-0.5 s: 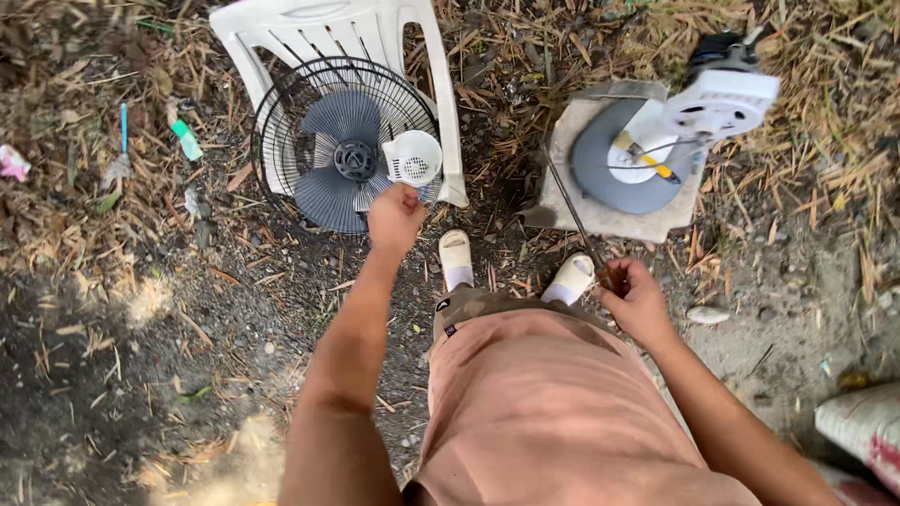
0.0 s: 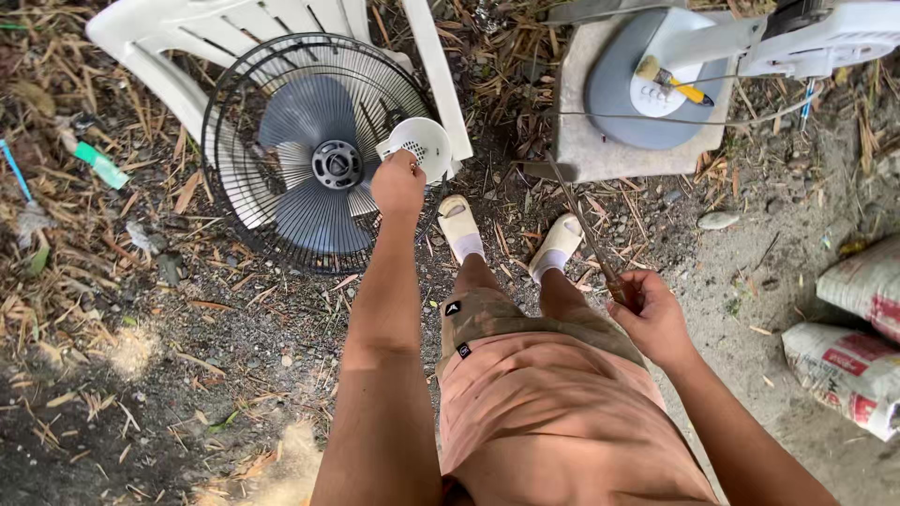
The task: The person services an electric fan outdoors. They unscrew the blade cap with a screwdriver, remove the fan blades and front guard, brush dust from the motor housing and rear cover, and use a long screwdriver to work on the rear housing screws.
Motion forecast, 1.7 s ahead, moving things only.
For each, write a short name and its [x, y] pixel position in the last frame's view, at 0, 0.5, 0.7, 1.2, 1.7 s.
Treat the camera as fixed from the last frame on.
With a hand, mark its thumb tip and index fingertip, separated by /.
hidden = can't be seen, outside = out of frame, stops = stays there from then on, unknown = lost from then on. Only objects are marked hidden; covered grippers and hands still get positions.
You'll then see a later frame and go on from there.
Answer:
long screwdriver: [589, 233] [602, 227] [608, 224] [706, 236] [718, 179]
left hand: [418, 164]/[413, 157] [419, 152]/[415, 136] [410, 157]/[395, 142] [571, 151]/[563, 132] [772, 56]/outside
right hand: [609, 307]/[621, 283] [615, 305]/[629, 286] [621, 305]/[635, 286] [690, 312]/[687, 299] [713, 255]/[710, 237]

